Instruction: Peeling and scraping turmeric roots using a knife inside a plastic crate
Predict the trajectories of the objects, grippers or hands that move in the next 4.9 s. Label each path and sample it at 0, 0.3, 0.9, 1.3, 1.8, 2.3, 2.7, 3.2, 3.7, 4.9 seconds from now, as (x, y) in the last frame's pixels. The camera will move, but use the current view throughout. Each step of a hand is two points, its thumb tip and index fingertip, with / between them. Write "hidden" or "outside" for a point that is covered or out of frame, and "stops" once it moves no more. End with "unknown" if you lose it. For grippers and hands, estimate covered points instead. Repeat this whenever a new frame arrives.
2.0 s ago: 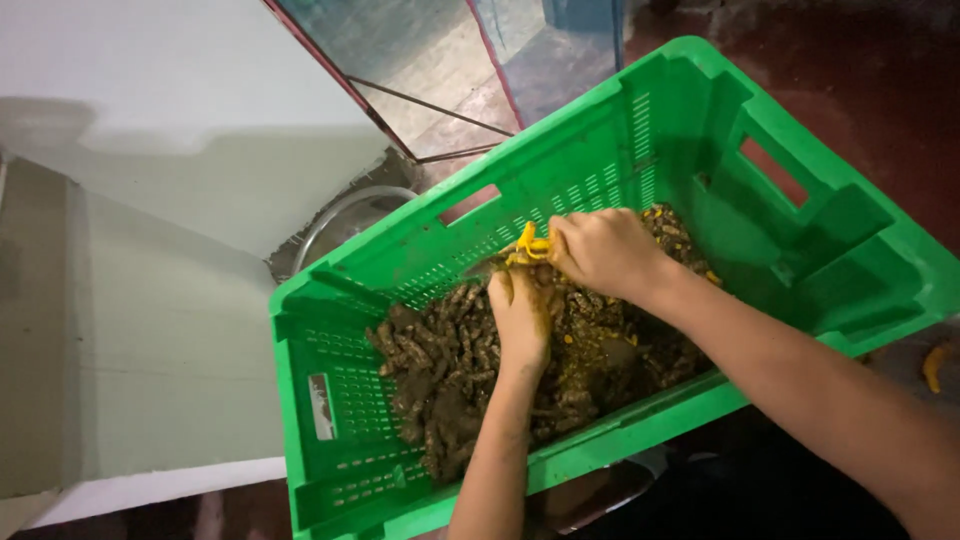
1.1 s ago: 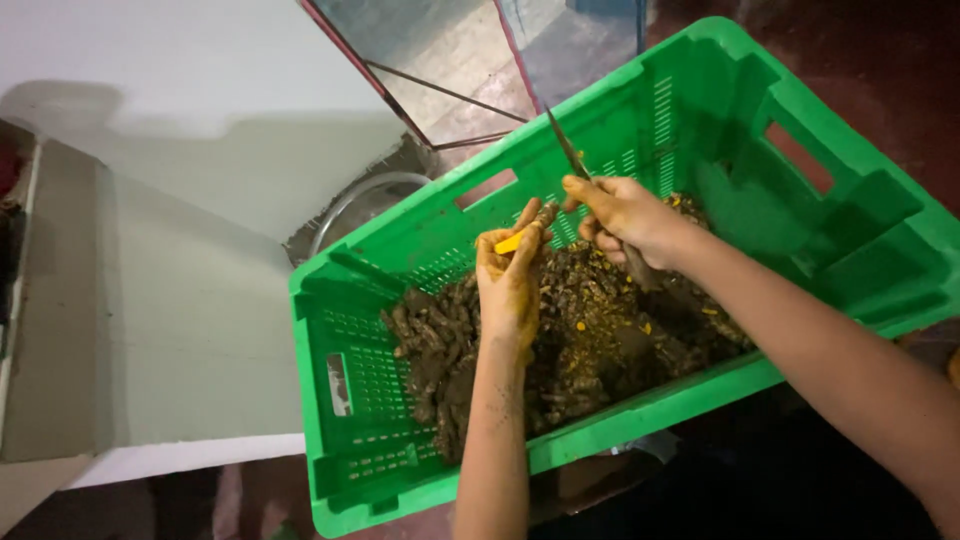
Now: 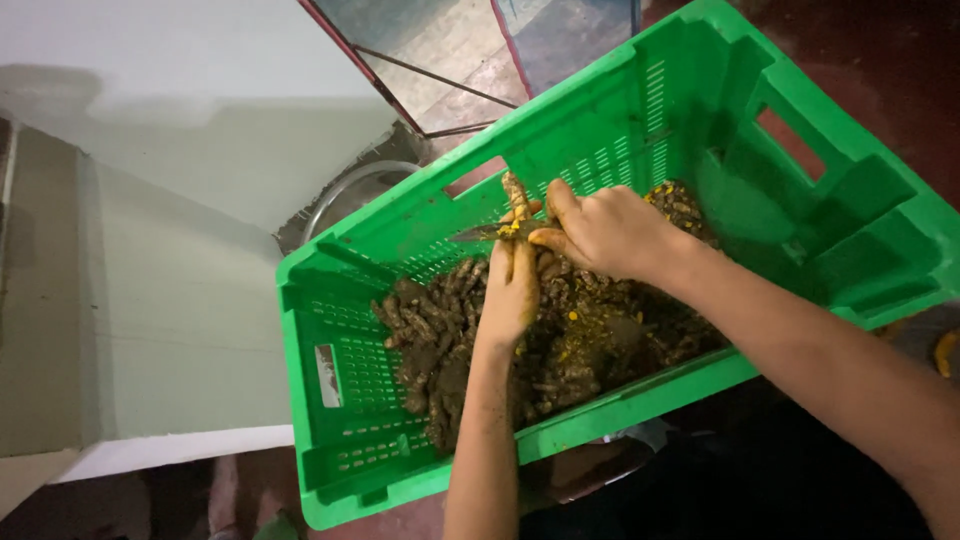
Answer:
small kitchen knife: (533, 229) (533, 224) (537, 227) (535, 226) (537, 227) (560, 162) (540, 231) (577, 150) (528, 243) (552, 188)
slender peeled turmeric root: (519, 210) (517, 211) (521, 212) (521, 218) (527, 215) (535, 223) (533, 216) (531, 224) (510, 225) (529, 227)
left hand: (544, 225)/(555, 235) (527, 235)/(537, 234) (529, 232)/(522, 227) (521, 237)/(540, 261) (535, 221)/(533, 204) (528, 237)/(547, 255) (527, 234)/(541, 233) (523, 244)/(546, 253) (491, 222)/(523, 235) (513, 237)/(523, 227)
right hand: (535, 239)/(559, 204) (537, 227)/(557, 192) (537, 229)/(562, 209) (537, 233)/(556, 189) (532, 232)/(555, 210) (553, 174)/(586, 148) (542, 238)/(559, 207) (575, 161)/(614, 140) (529, 250)/(545, 215) (547, 194)/(581, 175)

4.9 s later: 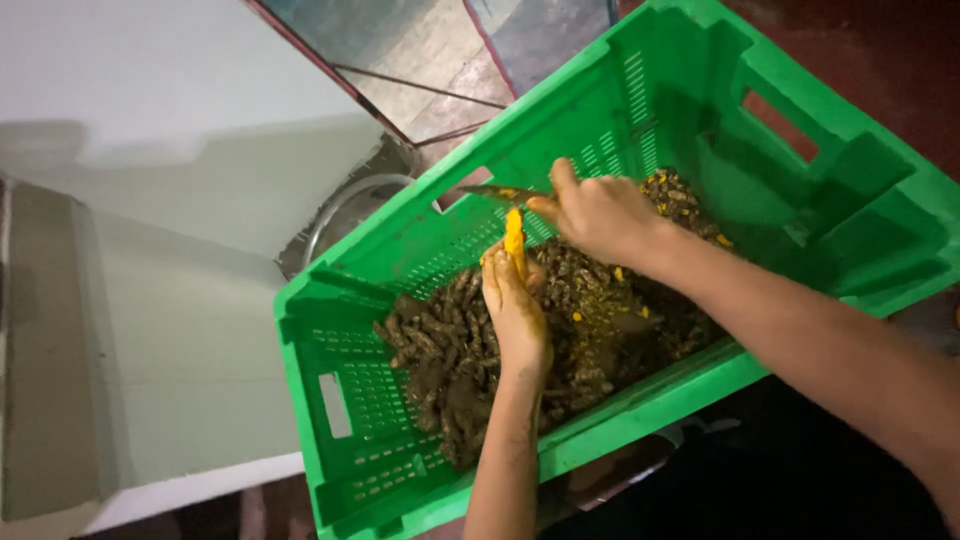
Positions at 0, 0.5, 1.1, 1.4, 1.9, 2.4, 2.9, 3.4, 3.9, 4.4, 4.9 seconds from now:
small kitchen knife: (534, 199) (519, 254) (518, 237) (524, 234) (572, 164) (511, 263) (508, 248) (509, 253) (511, 239) (511, 234) (518, 219)
slender peeled turmeric root: (514, 241) (496, 244) (499, 249) (510, 251) (501, 259) (495, 245) (496, 238) (498, 235) (493, 245) (493, 249) (509, 250)
left hand: (499, 254)/(510, 241) (494, 258)/(485, 256) (494, 255)/(512, 272) (502, 247)/(521, 259) (493, 262)/(514, 266) (482, 243)/(504, 253) (484, 247)/(495, 253) (500, 244)/(512, 256) (493, 248)/(503, 257) (487, 251)/(508, 256) (496, 237)/(504, 240)
right hand: (529, 206)/(563, 182) (518, 262)/(533, 219) (520, 245)/(536, 201) (533, 239)/(543, 201) (579, 169)/(614, 141) (505, 269)/(526, 241) (500, 255)/(518, 213) (511, 256)/(522, 222) (508, 249)/(520, 201) (509, 249)/(522, 205) (517, 229)/(536, 201)

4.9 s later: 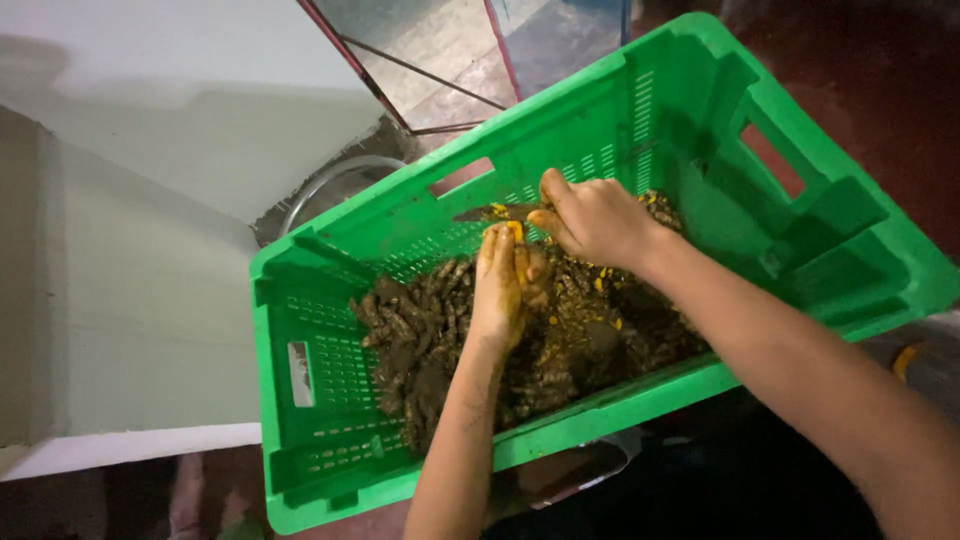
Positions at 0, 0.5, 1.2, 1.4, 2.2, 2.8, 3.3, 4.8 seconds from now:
small kitchen knife: (531, 210) (518, 231) (515, 240) (518, 235) (552, 209) (511, 265) (516, 261) (496, 275)
slender peeled turmeric root: (516, 240) (510, 227) (501, 238) (504, 234) (512, 254) (495, 236) (497, 234) (484, 244)
left hand: (505, 226)/(512, 230) (512, 236)/(521, 272) (492, 230)/(516, 268) (509, 240)/(515, 265) (497, 233)/(531, 240) (469, 233)/(495, 247) (484, 242)/(509, 259) (472, 243)/(491, 246)
right hand: (530, 220)/(551, 196) (521, 235)/(538, 204) (522, 243)/(535, 210) (526, 240)/(537, 208) (550, 205)/(570, 200) (512, 268)/(521, 238) (514, 275)/(523, 227) (496, 283)/(511, 247)

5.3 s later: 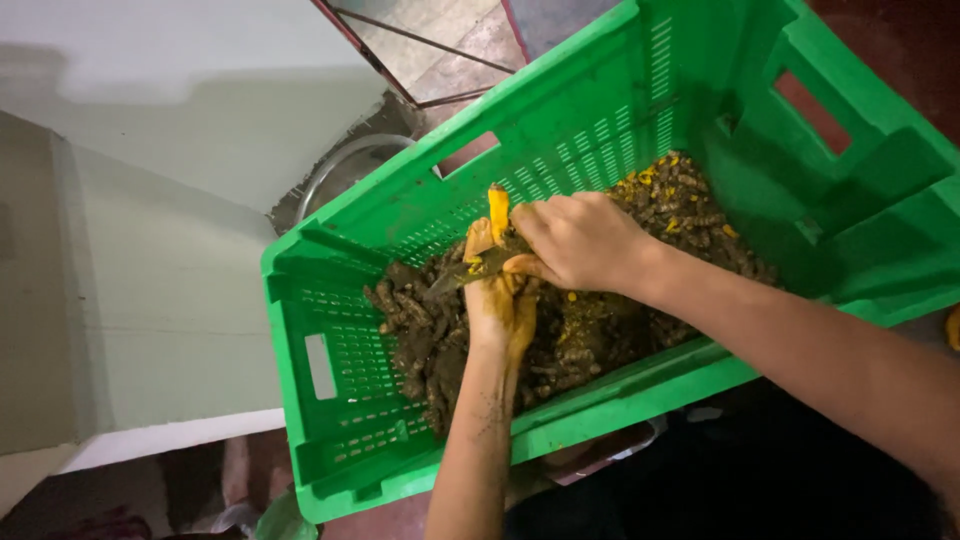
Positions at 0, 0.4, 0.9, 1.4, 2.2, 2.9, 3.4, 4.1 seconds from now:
small kitchen knife: (509, 256) (506, 240) (540, 167) (522, 191) (527, 227) (581, 144) (543, 217) (548, 195)
slender peeled turmeric root: (499, 219) (502, 209) (526, 214) (494, 213) (500, 202) (507, 195) (520, 198) (523, 204)
left hand: (475, 215)/(499, 221) (484, 234)/(486, 226) (504, 211)/(529, 223) (516, 213)/(527, 229) (490, 212)/(516, 238) (509, 206)/(548, 223) (534, 228)/(561, 249) (520, 216)/(522, 207)
right hand: (507, 267)/(526, 217) (502, 261)/(519, 210) (543, 182)/(563, 161) (509, 226)/(530, 193) (541, 220)/(545, 191) (604, 118)/(604, 181) (551, 205)/(562, 195) (558, 179)/(569, 176)

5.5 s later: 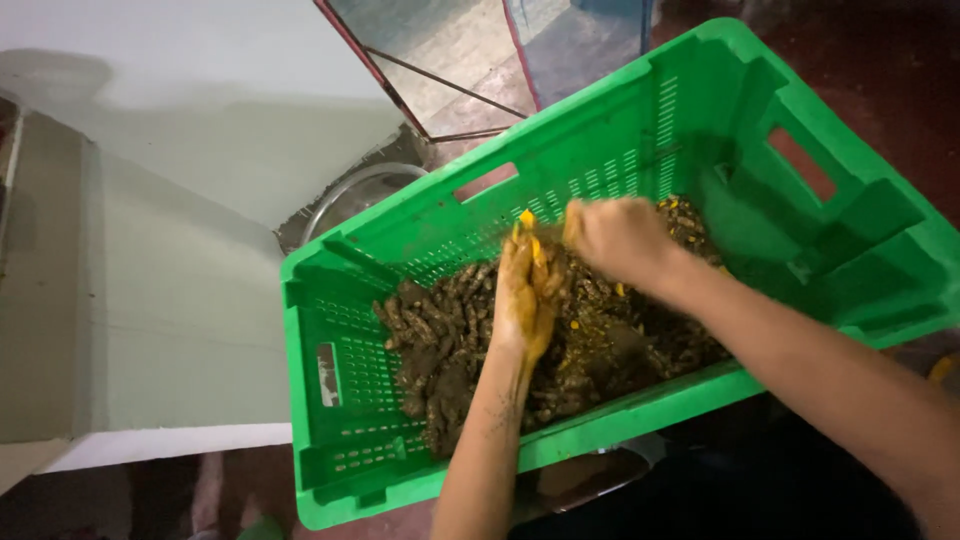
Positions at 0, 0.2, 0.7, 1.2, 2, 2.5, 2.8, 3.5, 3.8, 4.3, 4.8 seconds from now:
small kitchen knife: (558, 233) (588, 202) (564, 220) (567, 227) (541, 242) (561, 227) (570, 197) (556, 216) (566, 181) (645, 221) (597, 217)
slender peeled turmeric root: (531, 237) (538, 231) (536, 246) (537, 226) (538, 237) (515, 238) (509, 236) (526, 217) (539, 225) (617, 252) (544, 264)
left hand: (528, 241)/(532, 235) (535, 238)/(539, 246) (528, 236)/(533, 248) (534, 238)/(542, 226) (535, 224)/(560, 254) (507, 232)/(522, 257) (502, 231)/(507, 233) (520, 219)/(529, 228) (525, 221)/(529, 235) (592, 292)/(585, 284) (616, 334)/(616, 323)
right hand: (569, 211)/(592, 238) (591, 192)/(621, 223) (569, 202)/(593, 219) (573, 210)/(587, 225) (552, 233)/(551, 221) (569, 233)/(583, 251) (574, 183)/(592, 224) (553, 197)/(558, 249) (551, 192)/(552, 203) (610, 244)/(651, 188) (560, 264)/(589, 188)

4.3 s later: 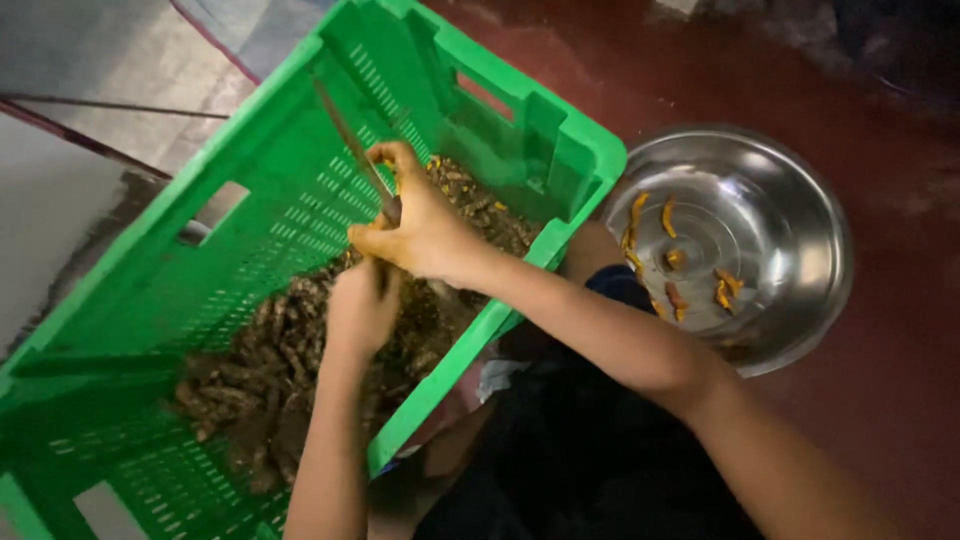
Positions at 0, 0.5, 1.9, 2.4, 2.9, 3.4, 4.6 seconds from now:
small kitchen knife: (381, 191) (320, 206) (725, 295) (743, 251) (588, 217) (361, 167) (335, 191)
slender peeled turmeric root: (370, 231) (292, 276) (704, 301) hidden hidden hidden hidden
left hand: (390, 274)/(383, 269) (430, 301)/(429, 291) (393, 308)/(380, 299) (398, 325)/(386, 331) (352, 315)/(349, 315) (369, 313)/(366, 306) (386, 259)/(391, 262)
right hand: (358, 226)/(372, 157) (306, 269)/(299, 181) (709, 281)/(706, 282) (748, 216)/(735, 219) (457, 139)/(454, 141) (372, 185)/(386, 168) (350, 201)/(359, 183)

